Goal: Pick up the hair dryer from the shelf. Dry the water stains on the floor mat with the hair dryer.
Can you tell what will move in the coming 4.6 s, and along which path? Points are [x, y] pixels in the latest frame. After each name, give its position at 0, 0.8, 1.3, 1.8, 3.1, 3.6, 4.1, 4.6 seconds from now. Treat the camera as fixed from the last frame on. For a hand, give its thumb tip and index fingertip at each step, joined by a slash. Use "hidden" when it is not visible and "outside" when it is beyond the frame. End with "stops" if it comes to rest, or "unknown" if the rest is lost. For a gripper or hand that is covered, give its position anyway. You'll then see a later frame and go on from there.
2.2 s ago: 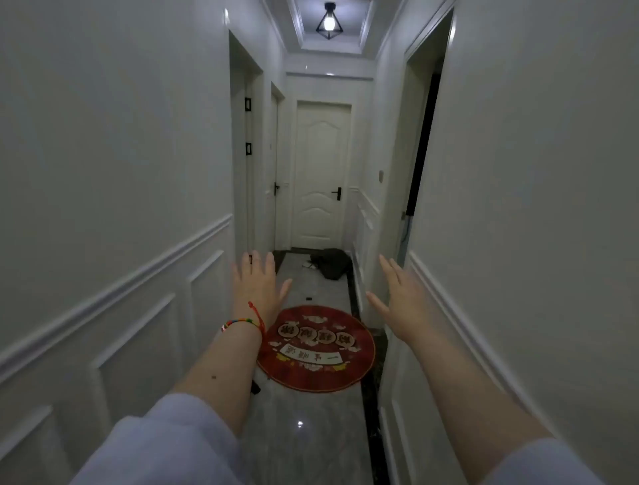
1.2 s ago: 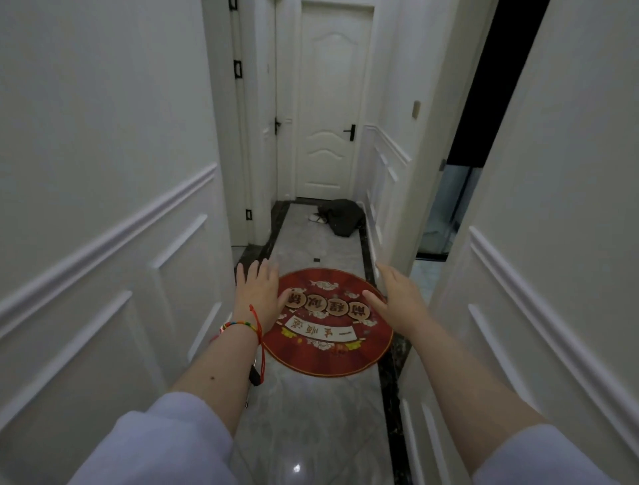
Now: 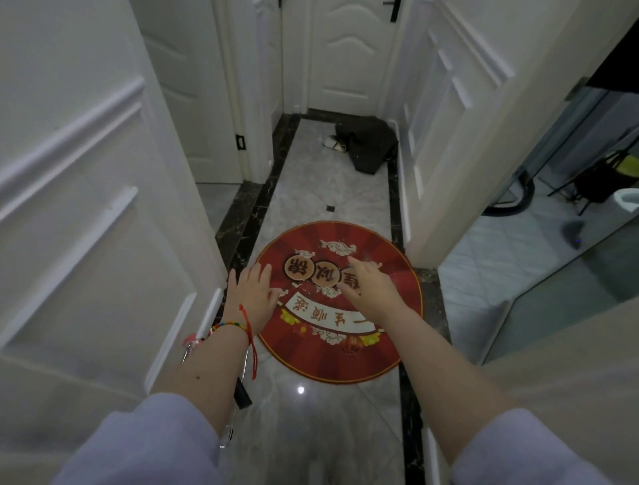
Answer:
black and yellow cordless hair dryer: [241, 393] [241, 393] [241, 393] [241, 393] [231, 375] [250, 341] [299, 307] [316, 295]
left hand: [280, 285]/[268, 260] [256, 285]/[240, 271] [219, 350]/[214, 349] [216, 375]/[217, 377] [219, 366]/[224, 379] [241, 334]/[247, 340] [292, 295]/[299, 301] [309, 283]/[317, 291]
right hand: [338, 280]/[350, 254] [274, 272]/[271, 258] [245, 329]/[242, 324] [236, 365]/[234, 365] [246, 380]/[246, 369] [262, 351]/[265, 348] [300, 318]/[300, 317] [314, 306]/[314, 302]

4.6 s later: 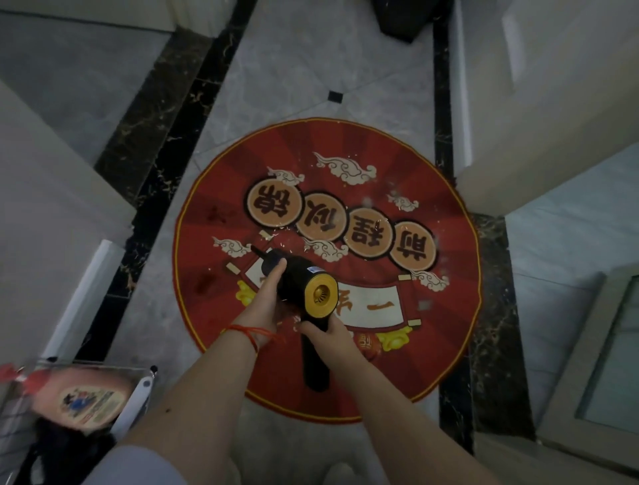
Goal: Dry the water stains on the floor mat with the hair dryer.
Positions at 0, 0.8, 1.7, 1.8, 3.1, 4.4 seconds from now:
black and yellow cordless hair dryer: [304, 286] [332, 273] [322, 297] [324, 297] [328, 292] [317, 285]
left hand: [288, 258]/[306, 275] [289, 255]/[274, 253] [292, 280]/[274, 262] [292, 279]/[274, 262] [293, 280]/[278, 260] [293, 286]/[277, 263]
right hand: [297, 323]/[300, 311] [320, 269]/[325, 262] [314, 289]/[318, 285] [315, 288]/[318, 285] [320, 280]/[321, 284] [314, 273]/[313, 277]

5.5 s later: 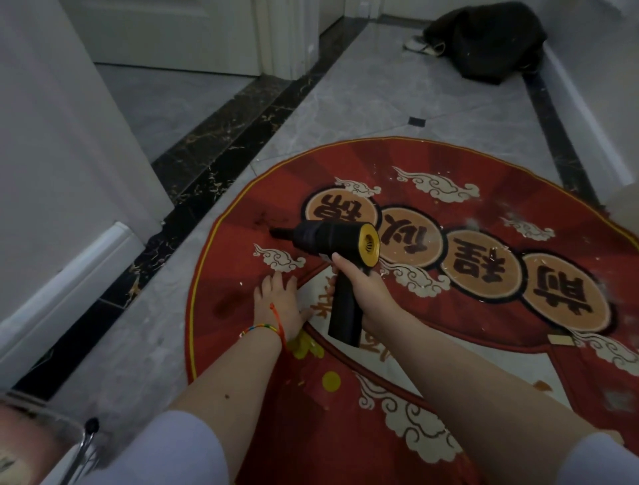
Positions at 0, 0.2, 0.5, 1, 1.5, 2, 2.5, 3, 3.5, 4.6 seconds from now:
black and yellow cordless hair dryer: [339, 243] [332, 236] [337, 233] [337, 272] [326, 279] [385, 292] [467, 357] [451, 385] [457, 404] [459, 386]
left hand: [312, 303]/[292, 270] [309, 300]/[290, 269] [303, 298]/[286, 269] [270, 318]/[256, 306] [267, 329]/[250, 318] [314, 335]/[299, 300] [342, 378]/[299, 303] [323, 391]/[289, 315] [332, 405]/[290, 330] [338, 401]/[286, 332]
right hand: [330, 257]/[329, 270] [321, 250]/[321, 264] [329, 248]/[327, 263] [333, 292]/[331, 307] [318, 299]/[316, 312] [382, 312]/[377, 325] [470, 389]/[461, 402] [453, 417]/[447, 428] [467, 445]/[454, 450] [464, 416]/[453, 422]

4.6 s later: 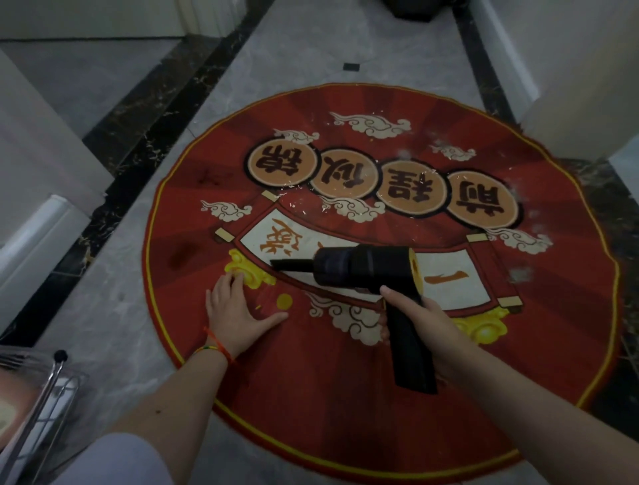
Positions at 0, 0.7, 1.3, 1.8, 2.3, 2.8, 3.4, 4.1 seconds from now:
black and yellow cordless hair dryer: [375, 271] [379, 229] [365, 217] [353, 204] [334, 210] [322, 235] [321, 231] [331, 227]
left hand: [289, 313]/[240, 270] [313, 266]/[279, 228] [316, 262]/[279, 223] [315, 260]/[276, 219] [313, 260]/[276, 219] [311, 261]/[276, 219] [309, 259]/[277, 218] [315, 257]/[285, 219]
right hand: [378, 290]/[375, 302] [372, 242]/[368, 256] [358, 233]/[356, 246] [340, 213]/[339, 227] [328, 239]/[337, 231] [329, 265]/[334, 244] [321, 264]/[329, 238] [330, 259]/[339, 236]

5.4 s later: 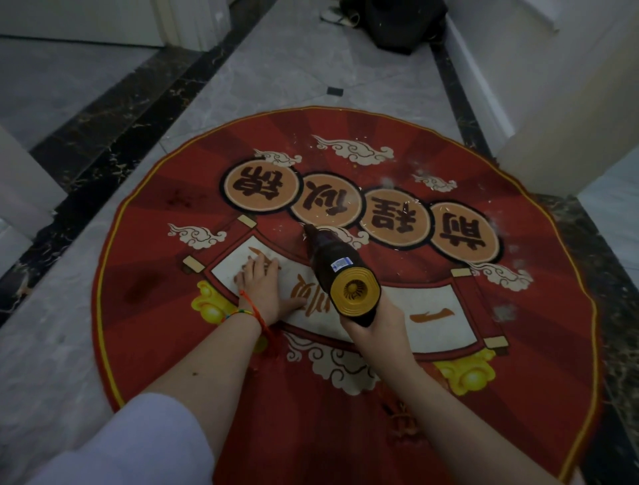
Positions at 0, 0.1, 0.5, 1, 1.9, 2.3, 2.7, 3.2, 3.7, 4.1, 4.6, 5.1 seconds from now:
black and yellow cordless hair dryer: [343, 274] [346, 277] [358, 298] [341, 284] [335, 276] [347, 278] [351, 254] [362, 244] [367, 245] [376, 281] [370, 285] [381, 259]
left hand: [306, 295]/[274, 253] [306, 295]/[274, 253] [309, 294]/[274, 254] [304, 295]/[273, 254] [302, 292]/[272, 252] [307, 292]/[276, 251] [323, 288]/[294, 246] [325, 289]/[296, 246] [331, 288]/[302, 245] [330, 295]/[303, 251] [327, 297]/[299, 252] [337, 290]/[310, 245]
right hand: [340, 312]/[349, 287] [344, 316]/[352, 292] [356, 339]/[362, 311] [342, 322]/[347, 289] [338, 312]/[344, 288] [346, 318]/[354, 288] [346, 288]/[358, 265] [355, 276]/[367, 256] [358, 275]/[371, 255] [366, 323]/[379, 298] [361, 325]/[373, 302] [370, 293]/[384, 270]

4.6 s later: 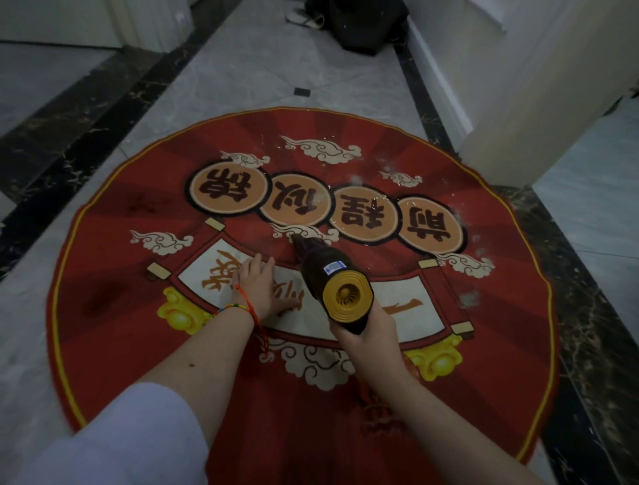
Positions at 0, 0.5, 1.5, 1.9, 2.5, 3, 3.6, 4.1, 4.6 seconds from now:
black and yellow cordless hair dryer: [336, 280] [348, 254] [341, 238] [337, 220] [349, 218] [349, 210] [353, 205] [342, 230] [342, 225]
left hand: [299, 296]/[269, 252] [308, 288]/[280, 245] [315, 265]/[298, 234] [316, 266]/[298, 234] [318, 263]/[303, 233] stops
right hand: [330, 320]/[340, 296] [338, 288]/[351, 264] [331, 269]/[344, 246] [327, 249]/[341, 226] [336, 245]/[350, 225] [336, 237]/[350, 220] [341, 230]/[355, 213] [334, 259]/[346, 235] [333, 252]/[344, 230]

